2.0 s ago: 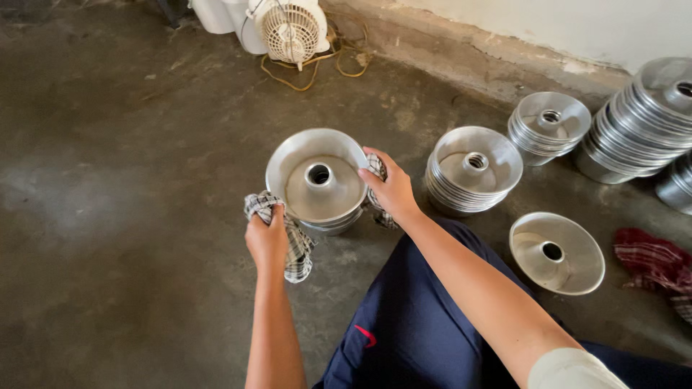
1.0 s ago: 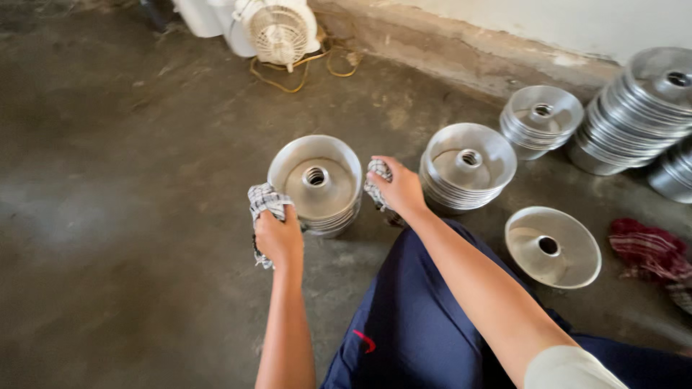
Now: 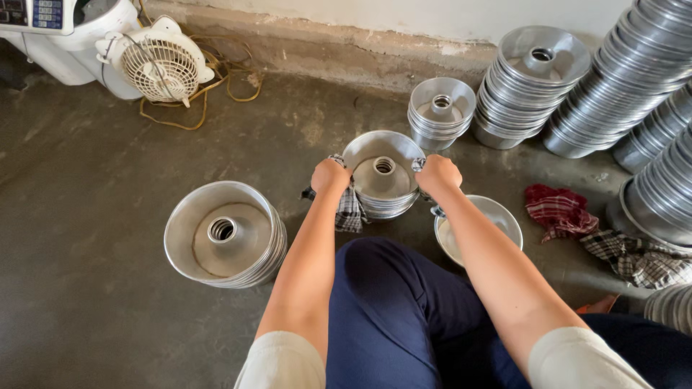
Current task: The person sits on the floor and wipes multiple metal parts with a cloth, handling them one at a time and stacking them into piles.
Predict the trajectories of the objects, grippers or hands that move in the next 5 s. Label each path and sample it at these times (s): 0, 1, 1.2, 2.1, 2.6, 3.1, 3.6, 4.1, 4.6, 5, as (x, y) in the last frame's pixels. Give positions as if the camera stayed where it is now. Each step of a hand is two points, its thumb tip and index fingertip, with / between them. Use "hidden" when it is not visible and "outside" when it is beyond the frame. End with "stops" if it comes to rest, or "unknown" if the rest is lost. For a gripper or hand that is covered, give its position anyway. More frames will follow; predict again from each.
aluminium tube cake pan: (384, 166) (462, 156) (500, 166) (511, 197) (496, 191) (488, 194) (490, 197) (488, 191) (490, 194) (486, 197)
black and white checked cloth: (342, 201) (401, 174) (448, 183) (468, 195) (449, 210) (447, 205) (448, 211) (426, 204) (424, 199) (431, 206)
black and white checked cloth: (424, 175) (512, 181) (552, 200) (581, 226) (554, 179) (518, 198) (491, 212) (477, 215) (460, 218) (488, 230)
left hand: (350, 171)/(337, 173) (418, 193)/(411, 164) (466, 220)/(458, 193) (475, 245)/(465, 210) (457, 210)/(448, 195) (467, 226)/(456, 209) (464, 229)/(458, 209) (438, 207)/(437, 197) (453, 225)/(446, 204) (442, 215)/(435, 196)
right hand: (420, 176)/(429, 171) (494, 172)/(508, 156) (533, 190)/(551, 172) (571, 212)/(595, 202) (569, 182)/(545, 177) (469, 200)/(477, 185) (491, 197)/(477, 198) (452, 195)/(444, 215) (457, 200)/(445, 206) (469, 248)/(454, 222)

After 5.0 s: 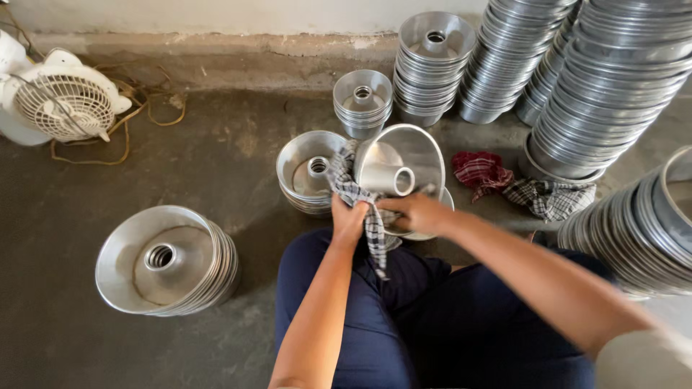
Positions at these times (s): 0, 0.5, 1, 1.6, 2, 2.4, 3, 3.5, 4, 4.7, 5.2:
aluminium tube cake pan: (399, 176) (407, 204) (409, 192) (413, 188) (407, 192) (409, 200) (416, 208) (410, 186) (410, 188) (377, 170) (393, 185)
black and white checked cloth: (355, 194) (361, 197) (362, 195) (365, 189) (362, 197) (362, 208) (368, 202) (365, 196) (384, 201) (341, 208) (338, 193)
black and white checked cloth: (409, 205) (421, 176) (438, 198) (388, 191) (382, 227) (413, 159) (427, 177) (389, 238) (434, 174) (383, 209) (361, 222)
left hand: (365, 200)/(356, 184) (369, 206)/(363, 191) (375, 209)/(365, 190) (379, 197)/(371, 183) (367, 204)/(369, 188) (363, 198)/(360, 187) (371, 207)/(369, 189) (376, 204)/(366, 187) (404, 222)/(386, 188) (336, 200)/(337, 195) (343, 199)/(344, 185)
right hand: (396, 225)/(379, 205) (410, 205)/(410, 174) (404, 232)/(403, 219) (404, 167)/(384, 175) (383, 183)/(364, 182) (429, 193)/(416, 185) (429, 219)/(424, 205) (387, 193)/(377, 202) (388, 193)/(391, 185) (387, 195)/(396, 195) (352, 241)/(353, 200)

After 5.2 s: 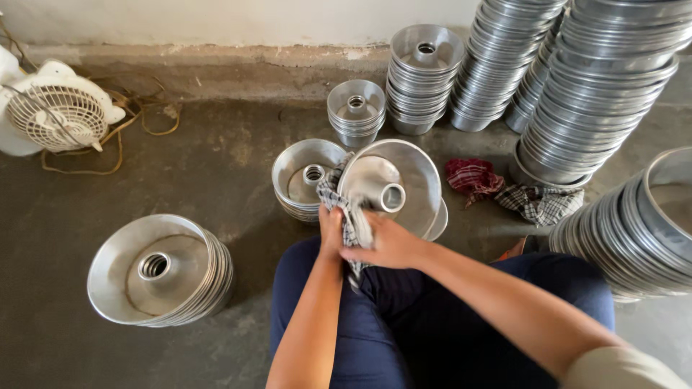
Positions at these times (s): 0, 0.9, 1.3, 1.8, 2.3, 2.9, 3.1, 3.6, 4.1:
aluminium tube cake pan: (389, 192) (384, 172) (391, 179) (385, 181) (396, 189) (404, 167) (345, 181) (133, 251) (142, 257)
black and white checked cloth: (335, 201) (354, 230) (370, 228) (367, 212) (381, 216) (314, 219) (287, 224) (79, 370) (99, 353)
black and white checked cloth: (359, 229) (444, 185) (397, 173) (420, 192) (436, 172) (465, 181) (408, 187) (212, 223) (200, 238)
left hand: (341, 207)/(342, 193) (356, 188)/(365, 181) (372, 196)/(384, 197) (369, 199)/(376, 208) (407, 207)/(398, 218) (284, 208)/(296, 208) (286, 210)/(284, 205) (62, 334)/(65, 336) (117, 315)/(101, 333)
right hand: (350, 248)/(351, 208) (397, 222)/(417, 188) (399, 188)/(395, 176) (418, 190)/(404, 191) (423, 173)/(446, 170) (455, 170)/(464, 154) (398, 179)/(403, 157) (194, 230)/(188, 201) (189, 251)/(183, 219)

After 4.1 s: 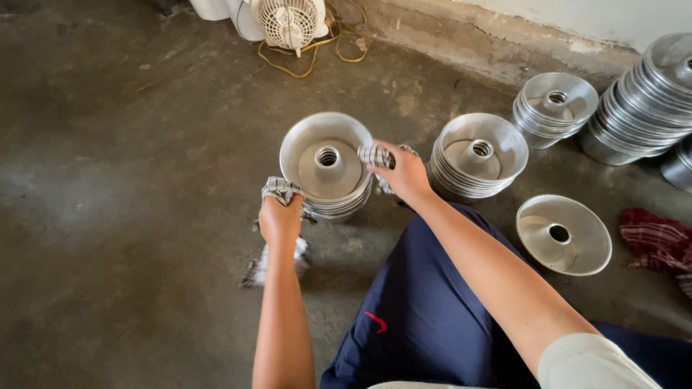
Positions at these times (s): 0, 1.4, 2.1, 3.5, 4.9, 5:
aluminium tube cake pan: (327, 158) (344, 165) stops
aluminium tube cake pan: (481, 149) (492, 137) (647, 166) (680, 213) (632, 191) (625, 193)
black and white checked cloth: (279, 211) (430, 162) (565, 169) (580, 200) (566, 194) (546, 190)
black and white checked cloth: (381, 162) (528, 177) (651, 237) (650, 211) (599, 236) (570, 247)
left hand: (300, 191)/(284, 198) (448, 138)/(435, 136) (590, 202)/(573, 164) (596, 218)/(593, 206) (590, 209)/(578, 192) (567, 199)/(557, 187)
right hand: (369, 168)/(375, 141) (523, 156)/(535, 158) (636, 220)/(661, 203) (599, 244)/(601, 230) (609, 223)/(592, 223) (591, 229)/(587, 227)

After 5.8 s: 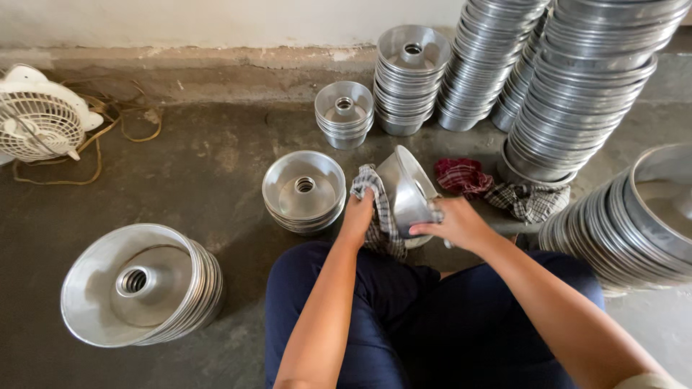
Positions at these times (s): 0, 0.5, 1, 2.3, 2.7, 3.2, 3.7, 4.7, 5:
aluminium tube cake pan: (407, 192) (410, 176) (403, 178) (393, 187) (403, 191) (312, 170) (89, 276) (114, 259) (116, 283)
black and white checked cloth: (374, 207) (369, 218) (368, 192) (378, 203) (367, 217) (257, 216) (53, 372) (98, 339) (89, 366)
black and white checked cloth: (437, 214) (475, 166) (426, 202) (421, 195) (451, 196) (380, 198) (200, 262) (205, 256) (216, 263)
stack of aluminium tube pans: (148, 289) (148, 289) (148, 289) (148, 289) (148, 289) (148, 289) (148, 289) (148, 289) (138, 309)
left hand: (369, 186)/(363, 188) (354, 188)/(372, 182) (377, 193)/(388, 190) (387, 193)/(390, 202) (410, 209)/(397, 211) (257, 213)/(257, 202) (43, 356)/(50, 353) (84, 313)/(76, 323) (86, 338)/(73, 362)
right hand: (417, 233)/(433, 221) (463, 153)/(462, 154) (395, 212)/(387, 189) (429, 174)/(424, 177) (438, 178)/(450, 162) (365, 169)/(359, 140) (164, 235)/(146, 200) (166, 227)/(163, 196) (184, 261)/(175, 233)

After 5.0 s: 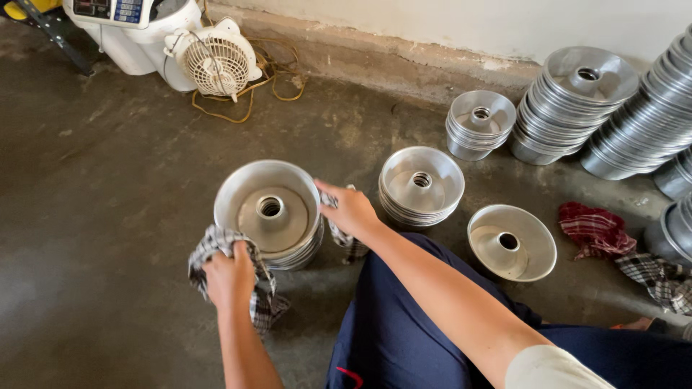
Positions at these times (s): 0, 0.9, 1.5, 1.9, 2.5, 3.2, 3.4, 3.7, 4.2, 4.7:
aluminium tube cake pan: (268, 209) (331, 171) stops
aluminium tube cake pan: (422, 180) (422, 180) (414, 180) (422, 172) (532, 185) (538, 195) (550, 200) (541, 198) (535, 226) (513, 226)
black and white checked cloth: (232, 265) (303, 242) (377, 217) (386, 207) (467, 184) (447, 199) (437, 198) (465, 201) (486, 200) (480, 206)
black and white checked cloth: (344, 221) (394, 201) (458, 207) (468, 213) (619, 202) (620, 219) (630, 226) (585, 261) (558, 206) (559, 200)
stack of aluminium tube pans: (278, 236) (334, 189) stops
left hand: (238, 242)/(222, 257) (318, 208)/(306, 229) (391, 191)/(375, 187) (408, 190)/(383, 172) (428, 152)/(439, 149) (455, 167)/(472, 165) (424, 175)/(462, 179) (471, 179)/(501, 186) (495, 202)/(510, 210) (499, 222)/(501, 224)
right hand: (322, 210)/(320, 185) (392, 182)/(398, 163) (445, 194)/(461, 189) (460, 186)/(471, 179) (575, 217)/(590, 204) (581, 226)/(595, 217) (594, 227)/(617, 216) (587, 227)/(591, 215) (522, 244)/(524, 241) (506, 232)/(504, 212)

